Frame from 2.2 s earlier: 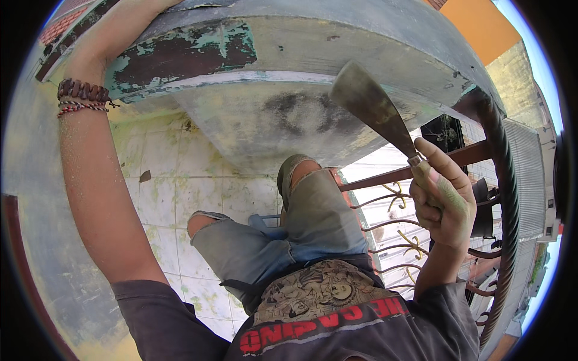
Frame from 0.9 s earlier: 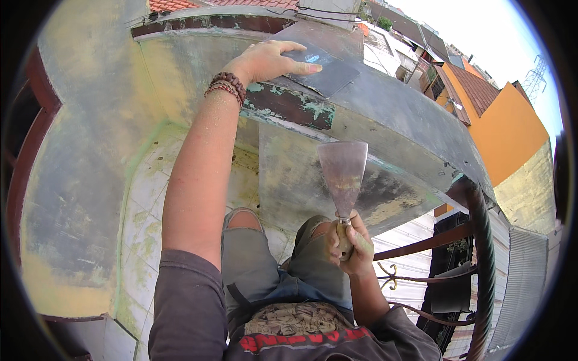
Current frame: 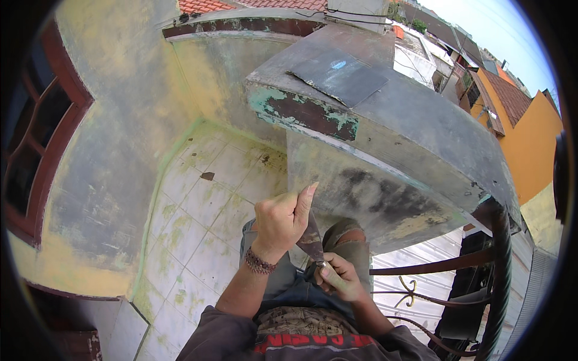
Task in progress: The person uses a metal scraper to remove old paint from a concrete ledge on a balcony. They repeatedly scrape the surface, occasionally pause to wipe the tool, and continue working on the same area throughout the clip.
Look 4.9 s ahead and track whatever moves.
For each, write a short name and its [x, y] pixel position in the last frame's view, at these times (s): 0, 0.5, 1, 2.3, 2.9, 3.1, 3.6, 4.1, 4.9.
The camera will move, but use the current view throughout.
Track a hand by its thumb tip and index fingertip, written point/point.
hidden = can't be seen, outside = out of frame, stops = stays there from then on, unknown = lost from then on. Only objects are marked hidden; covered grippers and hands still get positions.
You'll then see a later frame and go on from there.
metal paint scraper: [312, 242] [324, 235] [368, 194] [367, 200] [367, 193] [372, 188] [370, 194] [372, 198] [375, 194]
left hand: [310, 187]/[299, 206] [280, 196]/[285, 209] [360, 178]/[366, 190] [360, 184]/[364, 194] [363, 176]/[367, 187] [365, 170]/[371, 179] [363, 177]/[370, 183] [367, 174]/[374, 179] [367, 173]/[376, 186]
right hand: [324, 270]/[313, 260] [337, 267]/[329, 255] [362, 225]/[352, 210] [354, 229]/[342, 227] [356, 225]/[342, 224] [359, 220]/[343, 218] [357, 223]/[342, 221] [360, 223]/[343, 221] [367, 229]/[359, 219]

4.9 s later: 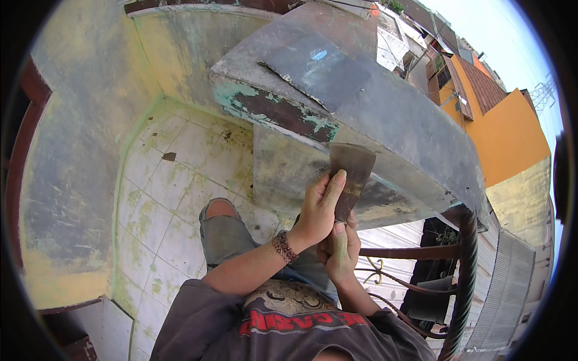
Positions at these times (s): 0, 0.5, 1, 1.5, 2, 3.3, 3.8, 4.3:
left hand: [340, 173]/[349, 185] [343, 171]/[357, 185] [339, 174]/[358, 203] [342, 168]/[360, 205] [340, 168]/[357, 209] [330, 163]/[346, 203] [330, 164]/[347, 205] [327, 163]/[354, 201]
right hand: [338, 224]/[329, 212] [358, 233]/[347, 204] [346, 233]/[352, 203] [345, 228]/[347, 199] [340, 231]/[346, 202] [337, 227]/[337, 199] [339, 225]/[338, 198] [344, 230]/[345, 205]

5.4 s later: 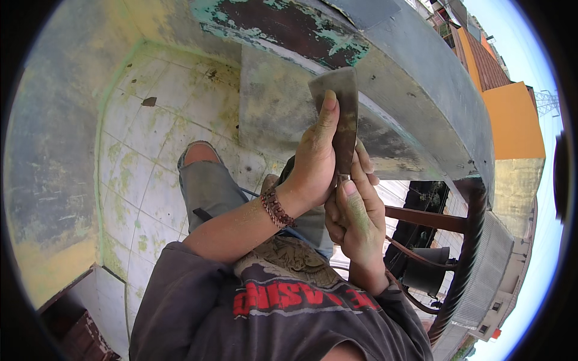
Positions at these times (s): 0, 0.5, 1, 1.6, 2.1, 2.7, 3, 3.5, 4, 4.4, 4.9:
metal paint scraper: [343, 137] [379, 147] [365, 150] [356, 144] [346, 143] [349, 138] [352, 135] [350, 142] [355, 134] [351, 133] [350, 129]
left hand: [325, 96]/[360, 138] [374, 111]/[381, 147] [377, 109]/[371, 148] [361, 109]/[355, 147] [356, 109]/[349, 147] [360, 102]/[351, 139] [363, 101]/[354, 141] [366, 106]/[360, 141] [369, 99]/[360, 139] [367, 97]/[361, 135] [368, 87]/[360, 129]
right hand: [352, 181]/[347, 151] [370, 191]/[368, 156] [355, 188]/[352, 152] [345, 183]/[336, 150] [333, 180]/[331, 146] [331, 175]/[330, 142] [334, 175]/[334, 141] [334, 178]/[335, 143] [335, 176]/[335, 140] [331, 172]/[332, 136] [334, 164]/[331, 130]

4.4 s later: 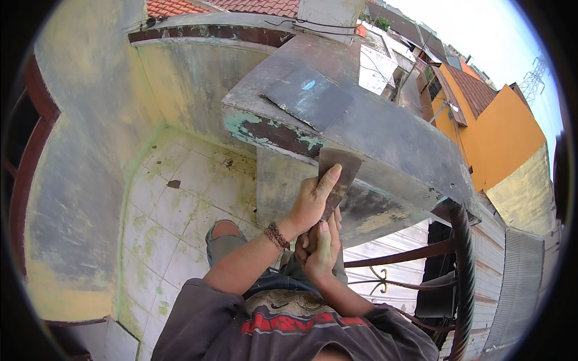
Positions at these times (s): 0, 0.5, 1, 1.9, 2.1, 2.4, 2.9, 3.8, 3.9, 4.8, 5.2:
metal paint scraper: [332, 195] [330, 192] [328, 187] [333, 199] [353, 204] [351, 214] [355, 191] [357, 186] [352, 182] [344, 188] [357, 194]
left hand: [335, 168]/[340, 195] [333, 162]/[338, 191] [330, 162]/[337, 196] [320, 176]/[317, 188] [318, 151]/[305, 140] [320, 137]/[317, 132] [323, 174]/[322, 169] [357, 211]/[347, 172] [358, 212]/[346, 171] [350, 213]/[341, 174] [332, 197]/[334, 183]
right hand: [323, 224]/[323, 201] [324, 218]/[321, 196] [322, 217]/[316, 197] [338, 227]/[334, 207] [357, 233]/[353, 214] [355, 245]/[352, 224] [377, 223]/[367, 203] [361, 222]/[359, 198] [359, 220]/[356, 197] [344, 221]/[340, 199] [368, 224]/[353, 199]

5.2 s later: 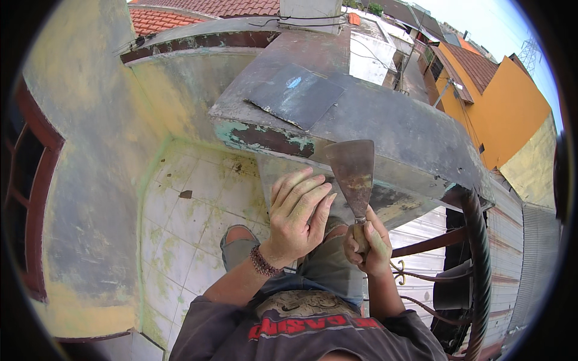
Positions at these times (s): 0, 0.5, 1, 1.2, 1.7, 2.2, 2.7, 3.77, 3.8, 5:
metal paint scraper: [357, 190] [358, 204] [358, 212] [358, 212] [353, 213] [352, 211] [352, 213] [347, 215] [346, 216] [335, 193]
left hand: [328, 197]/[329, 182] [342, 175]/[338, 169] [345, 183]/[338, 178] [342, 182]/[331, 180] [316, 154]/[320, 174] [320, 166]/[327, 182] [316, 168]/[325, 180] [317, 180]/[321, 183] [316, 180]/[321, 184] [326, 187]/[343, 198]
right hand: [370, 220]/[355, 195] [377, 238]/[356, 212] [370, 244]/[354, 222] [370, 244]/[356, 223] [371, 246]/[351, 226] [370, 243]/[352, 224] [365, 244]/[351, 224] [360, 246]/[348, 226] [360, 247]/[347, 227] [342, 229]/[345, 203]

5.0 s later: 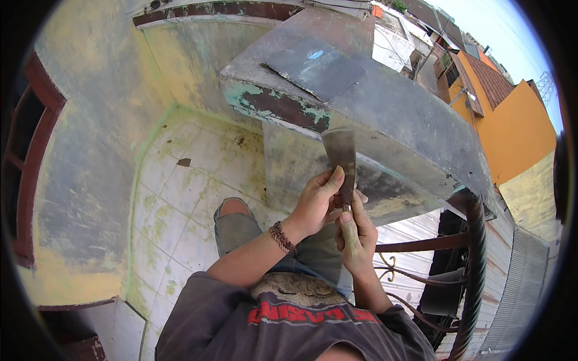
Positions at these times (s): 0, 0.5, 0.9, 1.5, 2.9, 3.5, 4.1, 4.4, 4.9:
metal paint scraper: [344, 176] [342, 174] [348, 177] [340, 170] [349, 169] [349, 172] [349, 165] [350, 163] [348, 175]
left hand: [337, 168]/[352, 183] [337, 165]/[351, 180] [338, 164]/[353, 179] [333, 162]/[348, 178] [344, 162]/[355, 177] [345, 165]/[354, 180] [343, 162]/[354, 169] [344, 161]/[355, 169] [343, 166]/[351, 175]

